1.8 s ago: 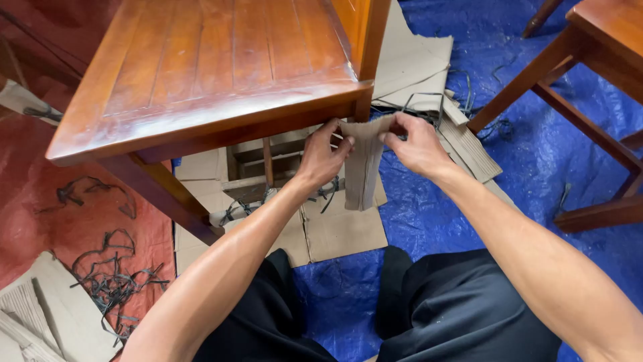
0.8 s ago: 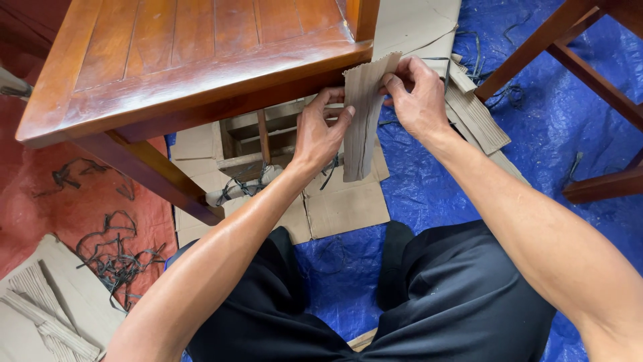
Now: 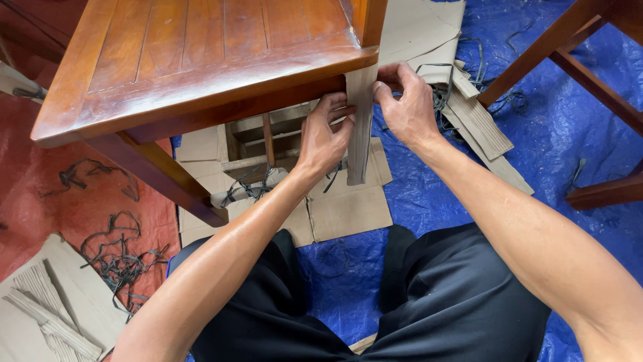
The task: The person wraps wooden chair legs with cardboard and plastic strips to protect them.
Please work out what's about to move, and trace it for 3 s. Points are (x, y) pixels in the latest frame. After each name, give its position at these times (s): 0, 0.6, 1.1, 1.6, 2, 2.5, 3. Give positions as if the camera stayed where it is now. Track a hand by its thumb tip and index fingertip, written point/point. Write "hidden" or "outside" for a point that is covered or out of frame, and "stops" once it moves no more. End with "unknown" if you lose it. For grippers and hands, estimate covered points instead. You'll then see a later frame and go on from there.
left hand: (350, 116)/(346, 95) (350, 118)/(343, 93) (349, 117)/(342, 90) (350, 119)/(344, 93) (356, 124)/(341, 104) (369, 115)/(359, 87) (368, 115)/(355, 88)
right hand: (378, 84)/(380, 76) (363, 95)/(375, 75) (365, 90)/(375, 74) (365, 92)/(376, 77) (364, 93)/(375, 77) (365, 97)/(376, 80) (363, 99)/(373, 83)

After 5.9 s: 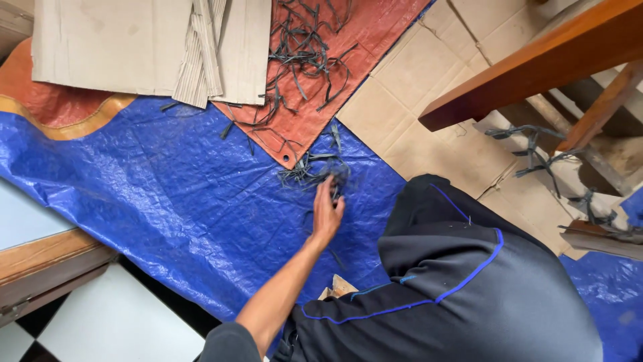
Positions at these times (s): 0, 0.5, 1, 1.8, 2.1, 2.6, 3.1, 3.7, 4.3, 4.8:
bunch of dark plastic strips: (316, 173) (323, 196) (343, 217) outside outside outside outside hidden hidden hidden
left hand: (341, 198)/(331, 176) (342, 237)/(319, 190) (332, 229)/(336, 227) (550, 334)/(546, 321) (516, 306)/(510, 295) (561, 308)/(553, 302) (485, 300)/(493, 285) (561, 314)/(562, 308) (489, 299)/(491, 280) (541, 314)/(546, 303)

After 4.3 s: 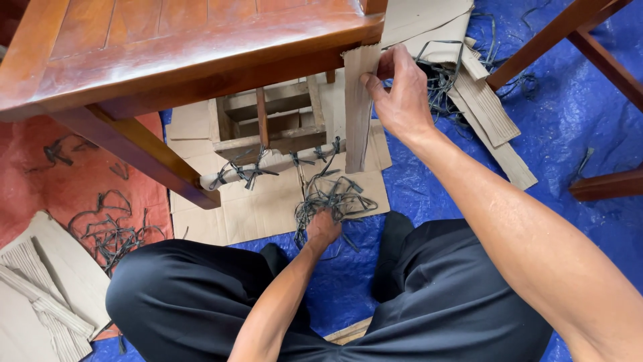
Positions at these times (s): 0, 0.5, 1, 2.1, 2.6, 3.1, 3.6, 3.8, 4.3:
folded cardboard strip: (358, 109) (359, 109) (356, 103) (352, 111) (354, 116) (358, 121) (360, 122) (361, 124) (364, 128)
single dark plastic tie strip: hidden hidden (363, 122) (366, 79) (370, 89) (378, 121) stops
left hand: (340, 224)/(333, 213) (337, 205)/(336, 196) (371, 126)/(367, 122) (366, 86)/(363, 93) (341, 79)/(335, 77) (342, 80)/(347, 81) (343, 69)/(351, 74) (346, 68)/(352, 75) (342, 79)/(348, 78)
right hand: (365, 75)/(382, 68) (367, 73)/(384, 65) (362, 74)/(379, 65) (368, 78)/(369, 82) (375, 63)/(371, 64) (369, 60)/(361, 54) (370, 60)/(370, 60) (372, 59)/(366, 61) (372, 58)/(368, 69)

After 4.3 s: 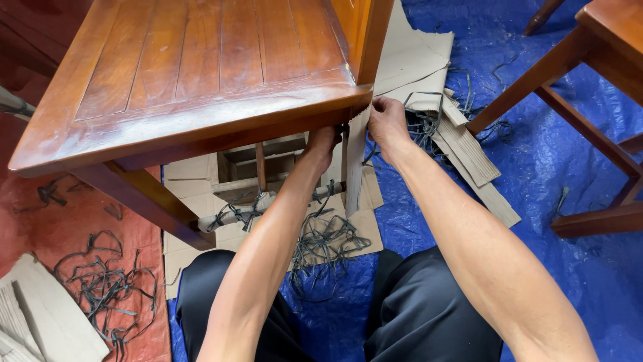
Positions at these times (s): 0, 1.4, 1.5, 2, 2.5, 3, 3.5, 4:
folded cardboard strip: (355, 159) (346, 167) (344, 169) (341, 172) (340, 169) (340, 171) (341, 172) (341, 178)
single dark plastic tie strip: (370, 153) (328, 141) (326, 145) (330, 153) (342, 133) (346, 145) (326, 141) (346, 139)
left hand: (334, 116)/(339, 115) (314, 131)/(311, 127) (313, 130)/(315, 128) (315, 147)/(322, 151) (345, 144)/(341, 149) (341, 156)/(336, 158) (357, 167)/(354, 160) (326, 151)/(339, 131)
right hand: (362, 99)/(359, 108) (345, 141)/(363, 129) (342, 140)/(362, 130) (339, 141)/(365, 131) (362, 142)/(355, 134) (352, 142)/(353, 134) (347, 149)/(339, 139) (342, 144)/(338, 140)

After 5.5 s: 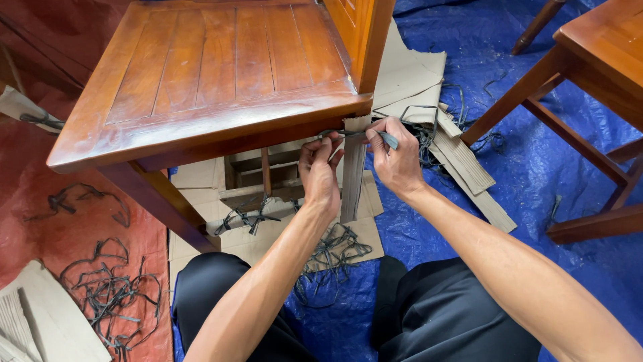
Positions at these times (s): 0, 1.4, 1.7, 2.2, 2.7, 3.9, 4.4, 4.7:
left hand: (325, 140)/(324, 143) (349, 139)/(344, 139) (356, 142)/(344, 147) (347, 138)/(340, 149) (345, 138)/(341, 143) (352, 136)/(357, 140) (354, 141)/(355, 139) (355, 141)/(353, 138)
right hand: (367, 130)/(372, 134) (381, 121)/(381, 129) (382, 120)/(383, 129) (384, 119)/(388, 122) (364, 135)/(369, 133) (368, 140)/(364, 149) (363, 154)/(360, 163) (367, 143)/(367, 140)

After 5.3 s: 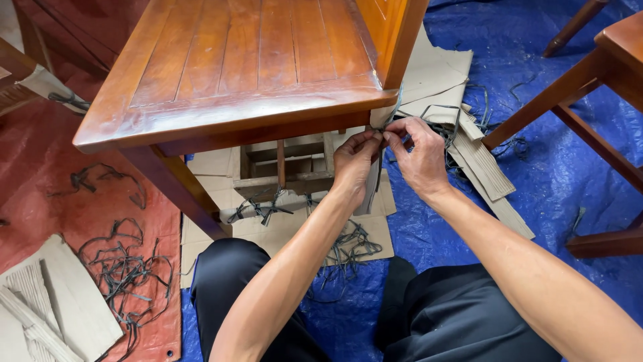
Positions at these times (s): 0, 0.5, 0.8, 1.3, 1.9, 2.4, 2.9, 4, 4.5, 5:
single dark plastic tie strip: (381, 132) (378, 125) (380, 126) (381, 124) (384, 126) (397, 138) stops
large folded cardboard sheet: (432, 76) (432, 76) (432, 76) (432, 76) (432, 76) (432, 76) (432, 76) (478, 25) hidden hidden
left hand: (377, 135)/(376, 133) (366, 139)/(371, 134) (369, 141)/(371, 134) (373, 137)/(371, 132) (364, 135)/(363, 137) (370, 164)/(369, 164) (430, 235)/(396, 208) (418, 240)/(403, 224) (432, 251)/(396, 220) (400, 257)/(385, 234)
right hand: (387, 133)/(388, 129) (389, 144)/(382, 132) (385, 145)/(383, 132) (381, 131)/(382, 131) (393, 122)/(396, 126) (464, 110)/(460, 110) (480, 109)/(487, 113) (502, 28)/(499, 29) unknown

